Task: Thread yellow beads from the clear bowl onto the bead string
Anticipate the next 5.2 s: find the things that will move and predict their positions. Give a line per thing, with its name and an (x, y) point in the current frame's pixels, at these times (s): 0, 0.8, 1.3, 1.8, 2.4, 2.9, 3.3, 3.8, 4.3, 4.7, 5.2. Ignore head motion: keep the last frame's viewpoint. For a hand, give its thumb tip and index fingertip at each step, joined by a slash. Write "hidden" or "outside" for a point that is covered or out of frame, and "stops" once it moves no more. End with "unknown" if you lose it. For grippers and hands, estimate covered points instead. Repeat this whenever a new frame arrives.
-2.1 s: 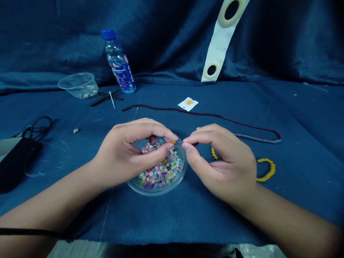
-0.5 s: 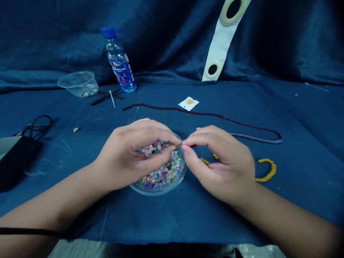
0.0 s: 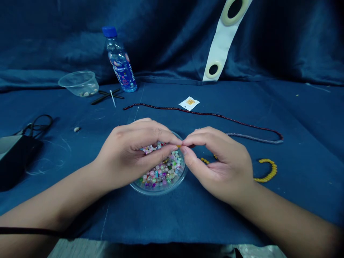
red, lavender and yellow bead string: (264, 140) (264, 141) (261, 143) (261, 142) (255, 146) (262, 144) (262, 145) (261, 144) (261, 144) (263, 141) (263, 140)
yellow bead: (179, 146) (187, 164) (194, 177) stops
left hand: (175, 149)/(182, 147) (176, 147)/(178, 144) (176, 145)/(177, 141) (176, 146)/(178, 142) (173, 141)/(173, 137) (141, 153)/(150, 147) (139, 153)/(144, 149) (136, 152)/(140, 151) (141, 150)/(140, 153) (170, 147)/(172, 148) (175, 145)/(177, 140)
right hand: (186, 147)/(182, 149) (193, 150)/(192, 148) (187, 148)/(184, 130) (185, 145)/(181, 147) (187, 145)/(183, 148) (188, 142)/(186, 147) (189, 143)/(186, 148) (190, 143)/(186, 149) (191, 142)/(186, 151) (193, 138)/(190, 142) (194, 140)/(191, 145)

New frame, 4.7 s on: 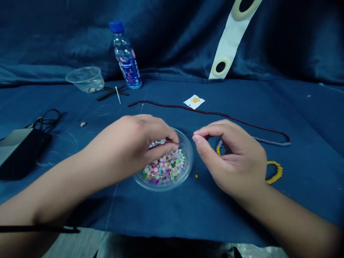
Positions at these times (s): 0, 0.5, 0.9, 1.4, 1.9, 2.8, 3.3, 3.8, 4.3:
yellow bead: hidden (177, 139) (176, 138) (177, 138) (177, 137) (177, 138) (179, 141) (181, 144) (185, 143)
left hand: (174, 145)/(176, 146) (180, 143)/(181, 139) (180, 144)/(177, 139) (180, 144)/(182, 138) (179, 143)/(182, 138) (179, 144)/(182, 139) (179, 144)/(186, 143) (182, 147)/(189, 147) (184, 146)/(194, 147)
right hand: (198, 137)/(195, 141) (199, 139)/(196, 144) (198, 141)/(193, 147) (198, 141)/(193, 147) (198, 142)/(194, 149) (194, 143)/(191, 149) (192, 144)/(189, 150) (191, 146)/(187, 151) (189, 147)/(184, 146)

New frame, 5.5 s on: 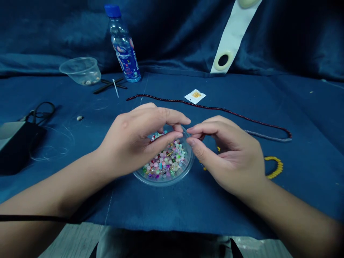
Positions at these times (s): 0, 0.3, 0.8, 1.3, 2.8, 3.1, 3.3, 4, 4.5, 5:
red, lavender and yellow bead string: (273, 138) (273, 139) (269, 141) (265, 143) (266, 143) (268, 143) (268, 141) (303, 131) (307, 130) (306, 131)
yellow bead: hidden hidden hidden hidden hidden hidden (159, 161) (177, 135) (175, 132) (178, 137)
left hand: (179, 134)/(188, 124) (180, 134)/(188, 128) (173, 167)/(150, 173) (173, 157)/(155, 165) unknown
right hand: (192, 139)/(188, 135) (194, 136)/(190, 138) (198, 132)/(198, 135) (196, 132)/(199, 136) (196, 131)/(199, 136) (197, 132)/(199, 137) (198, 130)/(199, 135) (207, 138)/(207, 137) (200, 142)/(199, 142) (200, 144)/(198, 144)

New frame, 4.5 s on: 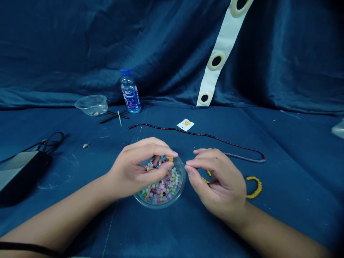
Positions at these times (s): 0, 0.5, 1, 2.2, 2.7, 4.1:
red, lavender and yellow bead string: (249, 159) (248, 160) (247, 160) (243, 161) (241, 162) (237, 163)
yellow bead: (171, 159) (173, 163) (175, 164) (178, 168) (179, 168) hidden
left hand: (171, 162)/(178, 158) (174, 168)/(173, 164) (175, 169)/(177, 165) (176, 172)/(185, 170) (175, 168)/(179, 164) (173, 162)/(171, 157)
right hand: (190, 167)/(188, 167) (190, 169)/(187, 169) (189, 168)/(186, 168) (184, 168)/(181, 169) (181, 170)/(177, 167) (181, 168)/(178, 159)

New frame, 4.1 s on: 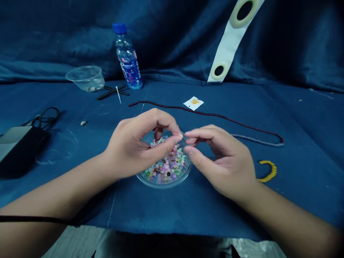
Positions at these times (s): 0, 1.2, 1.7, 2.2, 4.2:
red, lavender and yellow bead string: (267, 143) (258, 148) (256, 149) (253, 148) (257, 146)
left hand: (179, 141)/(176, 135) (169, 160)/(146, 168) (161, 161)/(142, 168) (143, 164)/(139, 169) unknown
right hand: (187, 147)/(184, 137) (194, 138)/(193, 141) stops

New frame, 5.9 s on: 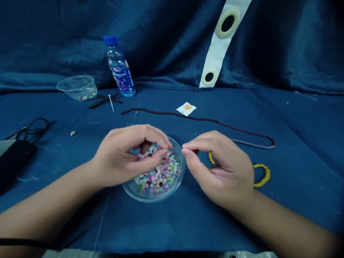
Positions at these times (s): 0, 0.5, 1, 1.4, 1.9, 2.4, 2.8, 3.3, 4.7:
red, lavender and yellow bead string: (259, 146) (259, 147) (258, 147) (258, 147) (258, 146) (256, 147) (253, 147) (245, 152) (241, 150)
yellow bead: (168, 149) (169, 150) (169, 149) (170, 150) (173, 154) (173, 154) (184, 155) (193, 177) hidden
left hand: (166, 154)/(168, 151) (166, 154)/(170, 150) (167, 155)/(170, 151) (169, 155)/(175, 151) (169, 157)/(178, 153) (170, 158)/(175, 153) (168, 153)/(172, 147) (163, 145)/(169, 143) (169, 169)/(163, 167)
right hand: (188, 150)/(183, 153) (188, 150)/(183, 153) (187, 150)/(181, 154) (184, 153)/(178, 156) (180, 154)/(176, 155) (178, 155)/(174, 154) (183, 159)/(181, 159) (183, 150)/(181, 144) (190, 143)/(189, 148)

